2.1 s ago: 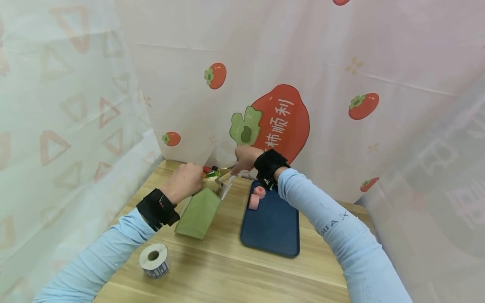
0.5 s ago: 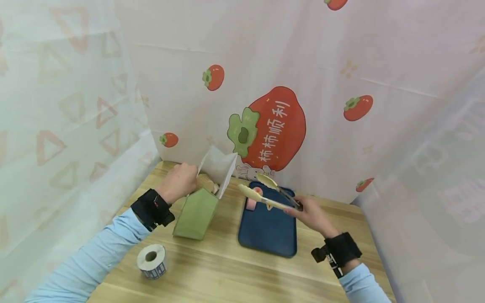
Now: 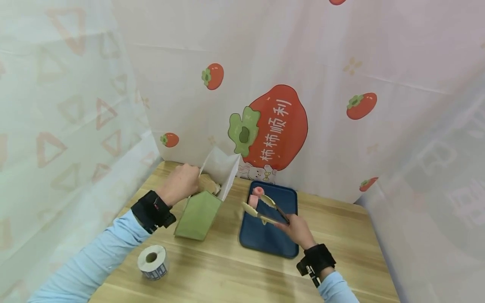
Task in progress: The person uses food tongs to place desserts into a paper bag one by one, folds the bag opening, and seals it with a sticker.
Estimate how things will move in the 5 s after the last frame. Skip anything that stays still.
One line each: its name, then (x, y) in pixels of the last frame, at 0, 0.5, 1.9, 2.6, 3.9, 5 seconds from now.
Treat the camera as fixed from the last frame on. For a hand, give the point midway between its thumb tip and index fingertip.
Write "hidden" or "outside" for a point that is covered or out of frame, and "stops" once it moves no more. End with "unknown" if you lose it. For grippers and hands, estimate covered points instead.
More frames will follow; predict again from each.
metal food tongs with cream tips: (268, 212) (264, 214) (271, 182) (235, 182) (225, 182) (274, 204)
pink block-shaped dessert: (253, 201) (253, 201) (246, 165) (212, 181) hidden hidden
right hand: (276, 227) (269, 230) (283, 199) (250, 190) (238, 185) (282, 215)

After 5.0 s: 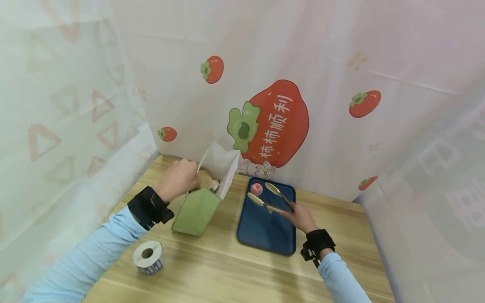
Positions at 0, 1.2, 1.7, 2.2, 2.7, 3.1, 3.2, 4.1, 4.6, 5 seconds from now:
metal food tongs with cream tips: (273, 202) (280, 191) (277, 170) (245, 172) (228, 176) (220, 181) (219, 181) (229, 176) (293, 178) (324, 203)
round pink dessert: (257, 189) (262, 177) (250, 155) (219, 167) (209, 176) (204, 183) hidden hidden hidden hidden
right hand: (281, 214) (288, 203) (290, 183) (257, 177) (242, 181) (231, 186) (229, 187) (241, 183) (303, 197) (327, 226)

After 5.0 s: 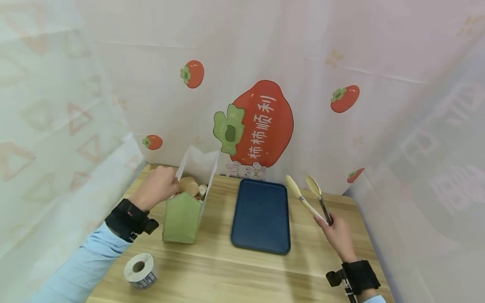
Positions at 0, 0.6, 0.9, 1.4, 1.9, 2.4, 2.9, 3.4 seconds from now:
metal food tongs with cream tips: (311, 200) (315, 220) (310, 220) (286, 215) (274, 217) (266, 233) stops
left hand: (167, 183) (162, 184) (161, 184) (162, 184) (164, 186) (176, 188) (177, 191) (171, 202)
right hand: (317, 222) (314, 238) (310, 238) (285, 230) (272, 235) (248, 184) (188, 161) (197, 167)

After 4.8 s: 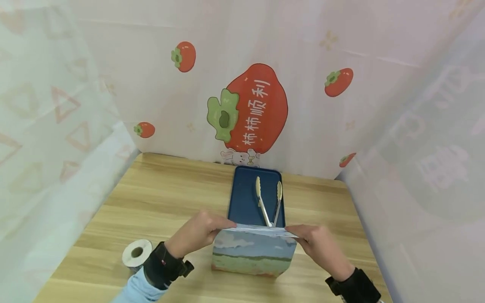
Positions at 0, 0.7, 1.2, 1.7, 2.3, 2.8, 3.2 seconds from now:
green and blue paper bag: hidden (257, 248) (255, 247) (251, 248) (260, 247) (253, 248) (245, 248)

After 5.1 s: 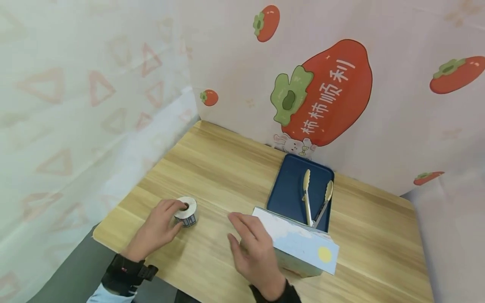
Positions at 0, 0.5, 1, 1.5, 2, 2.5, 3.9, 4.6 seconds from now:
roll of blue stickers: (186, 211) (183, 212) (176, 211) stops
blue rectangular sticker: hidden hidden hidden hidden hidden hidden (186, 212) (204, 206)
left hand: (181, 216) (177, 218) (174, 216) stops
right hand: (227, 225) (195, 205) (181, 209) (178, 209) (178, 209) (177, 209) (184, 212) (211, 207)

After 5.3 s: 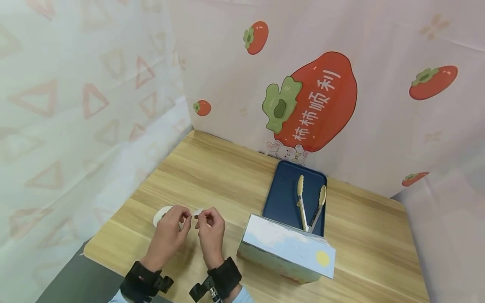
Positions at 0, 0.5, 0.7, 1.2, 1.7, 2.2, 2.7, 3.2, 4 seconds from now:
blue rectangular sticker: (197, 213) (189, 216) (196, 220) (233, 233) (299, 256) (294, 254) stops
left hand: (184, 219) (182, 219) (188, 221) (215, 214) (276, 233) (278, 231) (286, 235) stops
right hand: (193, 215) (186, 204) (191, 210) (232, 224) (301, 247) (296, 248) (295, 248) (300, 248) (293, 258)

